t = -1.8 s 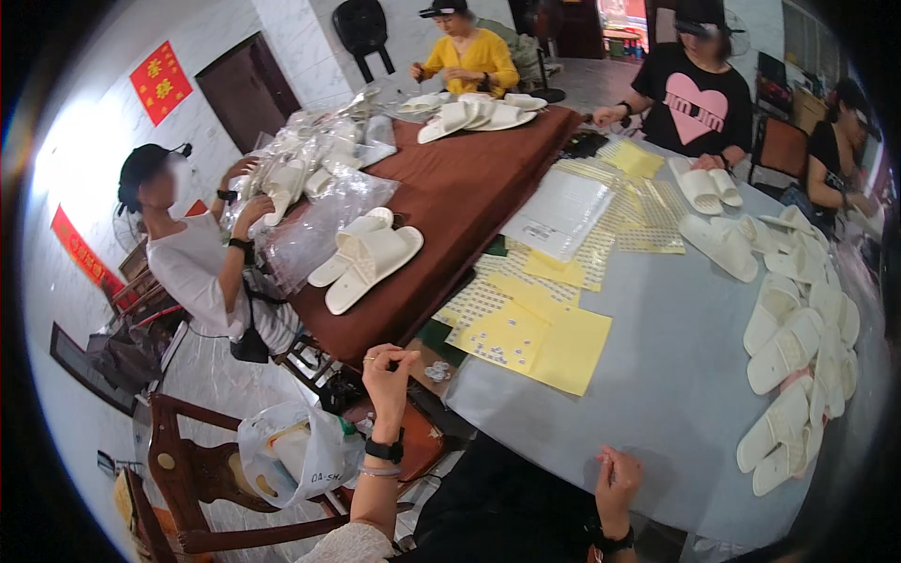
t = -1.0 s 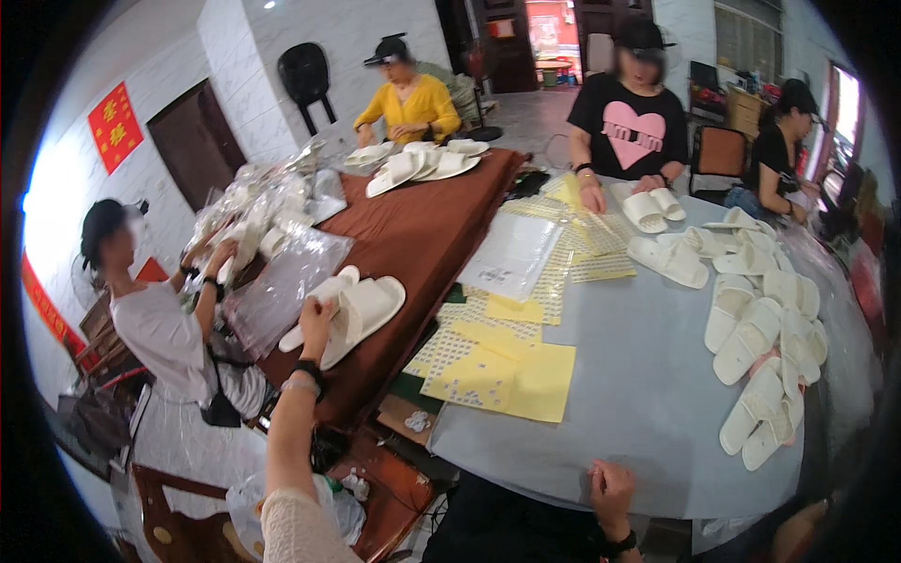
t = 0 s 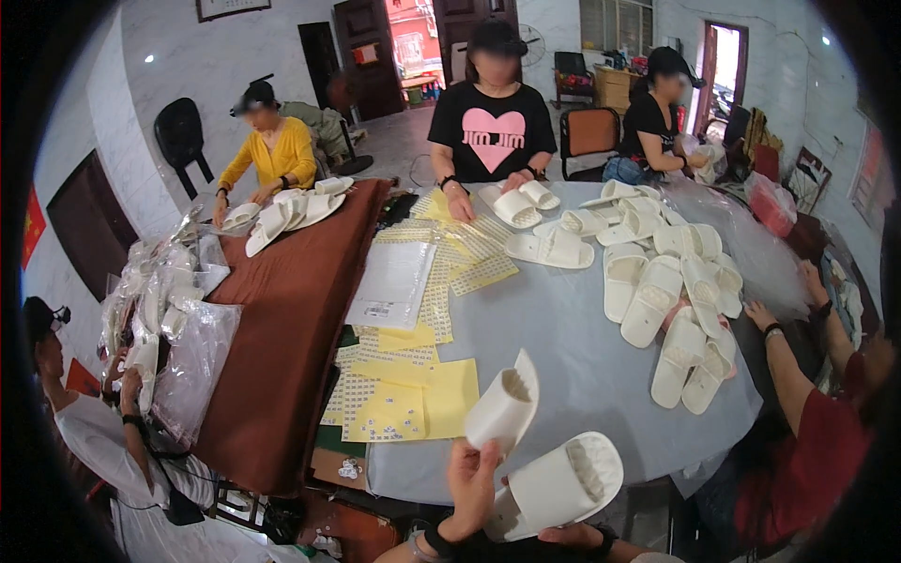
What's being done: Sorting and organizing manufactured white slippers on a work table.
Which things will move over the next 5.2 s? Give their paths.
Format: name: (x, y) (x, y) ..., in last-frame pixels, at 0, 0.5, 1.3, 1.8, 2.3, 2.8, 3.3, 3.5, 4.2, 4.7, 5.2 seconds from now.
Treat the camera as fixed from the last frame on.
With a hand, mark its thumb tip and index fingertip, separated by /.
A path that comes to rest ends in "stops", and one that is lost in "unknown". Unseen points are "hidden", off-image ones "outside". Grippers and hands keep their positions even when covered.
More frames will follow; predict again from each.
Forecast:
white slipper: (503, 411) (535, 429) (514, 421) stops
white slipper: (556, 486) (593, 457) (577, 433) (571, 424) stops
left hand: (487, 443)/(488, 443) (495, 459)/(488, 440) (497, 476)/(487, 452) (526, 500)/(524, 451) (515, 487)/(509, 461) stops
right hand: (534, 530)/(540, 478) (612, 471)/(571, 447) (589, 449)/(615, 422) (578, 451)/(607, 413) (574, 463)/(578, 460) (583, 465)/(585, 460) (529, 470)/(530, 464) (526, 465)/(527, 460) (527, 465)/(528, 460) (524, 472)/(527, 466) (525, 472)/(524, 464)

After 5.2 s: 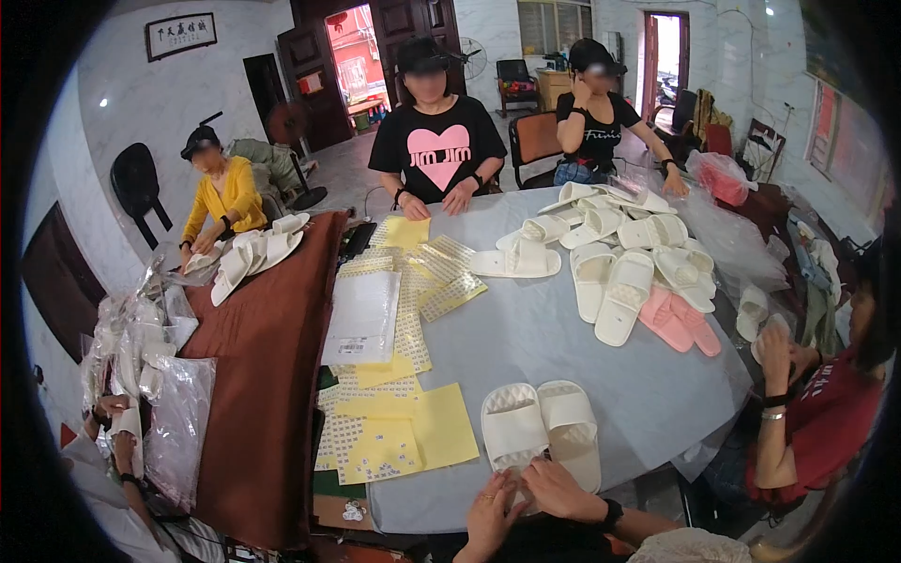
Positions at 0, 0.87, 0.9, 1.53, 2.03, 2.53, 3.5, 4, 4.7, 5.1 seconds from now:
white slipper: (515, 441) (515, 441) (515, 441) (515, 441) (515, 441) (515, 441) (515, 441) (515, 441) (551, 447) (646, 364)
white slipper: (570, 434) (570, 434) (570, 434) (570, 434) (570, 434) (570, 434) (570, 434) (570, 434) (588, 419) (686, 368)
left hand: (528, 501)/(514, 483) (519, 503)/(515, 496) (519, 503)/(514, 496) (510, 500)/(506, 495) (509, 501)/(504, 494) (520, 505)/(515, 479) (521, 510)/(518, 484) (525, 508)/(516, 486) (523, 498)/(504, 472) (389, 494)/(378, 477)
right hand: (530, 488)/(529, 480) (522, 495)/(528, 489) (521, 495)/(528, 488) (519, 490)/(522, 484) (516, 499)/(519, 492) (569, 458)/(574, 455) (588, 453)/(589, 445) (597, 462)/(589, 454) (571, 454)/(575, 434) (645, 381)/(651, 360)

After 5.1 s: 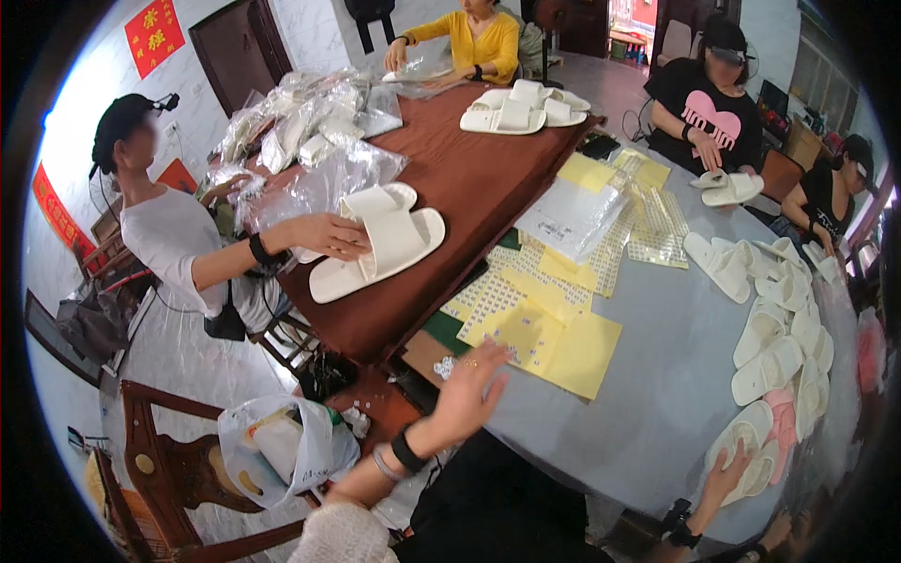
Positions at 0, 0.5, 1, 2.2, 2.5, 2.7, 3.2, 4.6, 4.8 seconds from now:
white slipper: (738, 439) (713, 466) (713, 466) hidden hidden hidden hidden hidden hidden
white slipper: (753, 472) (711, 506) (711, 506) hidden hidden hidden hidden hidden hidden
left hand: (503, 377)/(509, 356) (590, 452)/(605, 433) (579, 435)/(593, 413) (589, 436)/(610, 415) unknown
right hand: (725, 452)/(741, 440) (510, 425)/(502, 370) (446, 514)/(440, 494) outside outside (467, 545)/(461, 527) (571, 510)/(561, 498) outside outside

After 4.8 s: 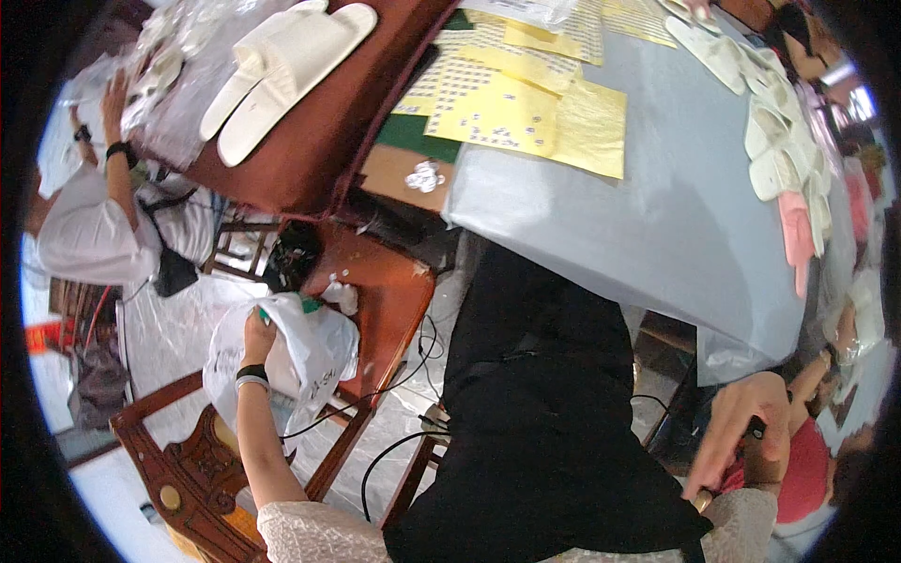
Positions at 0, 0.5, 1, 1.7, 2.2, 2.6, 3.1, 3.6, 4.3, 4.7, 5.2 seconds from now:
green bottle: (266, 318) (214, 338) (588, 295) (580, 336) (585, 314) (593, 274) (527, 261) (596, 263) (755, 68) (767, 76) (773, 58)
small green bottle cap: hidden (140, 267) (637, 273) (654, 315) (679, 224) (671, 226) (664, 229) stops
left hand: (264, 327)/(259, 316) (166, 296)/(197, 280) (604, 304)/(597, 278) (606, 350)/(591, 355) (611, 320)/(599, 323) (613, 289)/(598, 270) (572, 272)/(576, 267) (600, 276)/(598, 248) (784, 100)/(751, 60) (803, 64)/(771, 41) (807, 40)/(778, 15)
right hand: (761, 447)/(700, 468) (581, 317)/(572, 324) (622, 263)/(650, 282) (651, 343)/(650, 318) (666, 256)/(669, 232) (666, 228)/(647, 211) (620, 234)/(571, 224) (673, 212)/(638, 181) (502, 290)/(479, 313) (453, 366)/(486, 412) (460, 408)/(439, 498)

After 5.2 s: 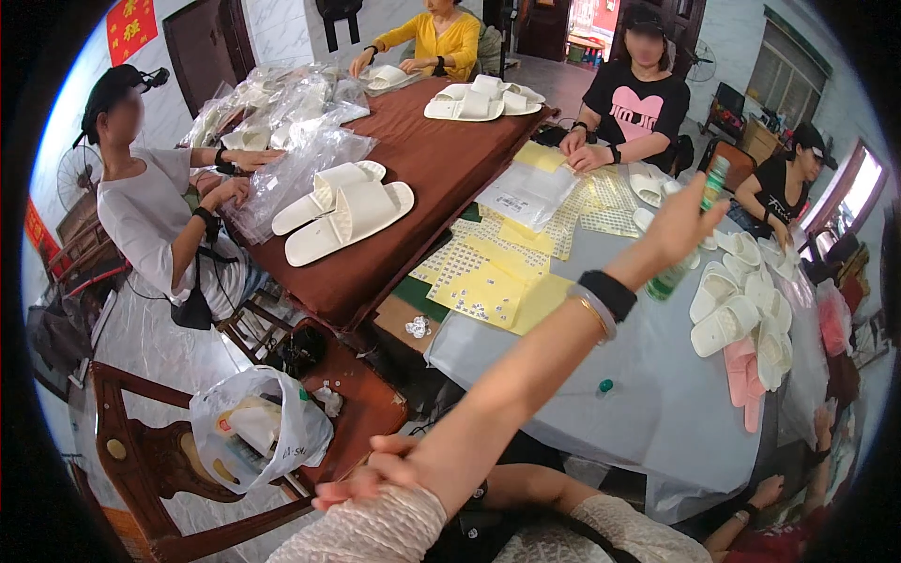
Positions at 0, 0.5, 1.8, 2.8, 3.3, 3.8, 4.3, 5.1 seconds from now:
green bottle: (688, 232) (602, 193) (511, 251) (486, 452) (472, 483) (432, 459) (230, 385) (404, 446)
small green bottle cap: (605, 386) (605, 386) (605, 386) (552, 423) (528, 477) (494, 460) (179, 375) (450, 468)
left hand: (718, 202)/(700, 189) (638, 165)/(617, 157) (518, 197)/(517, 216) (514, 451)/(516, 455) (508, 490)/(506, 488) (483, 476)/(484, 457) (216, 377)/(214, 370) (429, 468)/(444, 442)
right hand: (404, 448)/(372, 486) (497, 309)/(480, 304) (394, 432)/(375, 409) (556, 433)/(560, 414) (525, 489)/(532, 459) (492, 459)/(513, 464) (546, 411)/(548, 437) (432, 470)/(467, 454)

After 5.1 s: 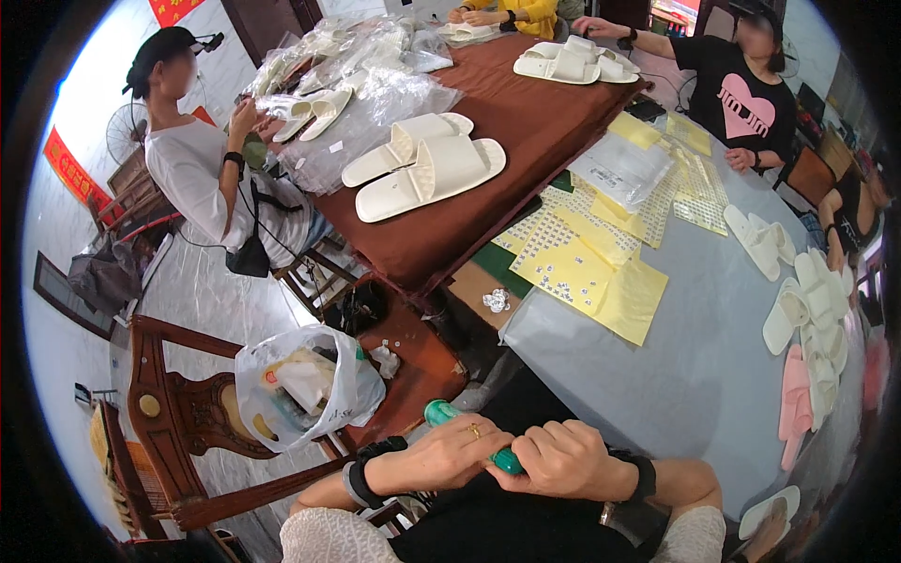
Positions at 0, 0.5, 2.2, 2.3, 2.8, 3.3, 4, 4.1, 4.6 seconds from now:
white slipper: (405, 145) (405, 145) (392, 141) (428, 141) (423, 128) (625, 280) (639, 351) (638, 352) (651, 350)
white slipper: (432, 177) (432, 177) (434, 165) (467, 167) (457, 162) (626, 374) (671, 401) (671, 401) (680, 394)
green bottle: (463, 432) (417, 402) hidden hidden hidden hidden hidden hidden hidden
small green bottle cap: (508, 462) (470, 429) hidden hidden hidden hidden hidden hidden hidden
left hand: (485, 458)/(508, 434) (442, 429)/(458, 406) (452, 150)/(446, 147) (451, 150)/(445, 150) (435, 133)/(430, 135) (603, 344)/(592, 295) (576, 389)/(582, 361) (577, 394)/(581, 362) (608, 432)/(623, 398)
right hand: (491, 464)/(531, 451) (491, 440)/(504, 437) (617, 454)/(617, 456) (622, 457)/(620, 459) (626, 449)/(622, 453) (589, 436)/(605, 412) (668, 452)/(681, 441) (661, 453)/(674, 442) (654, 448)/(680, 422)

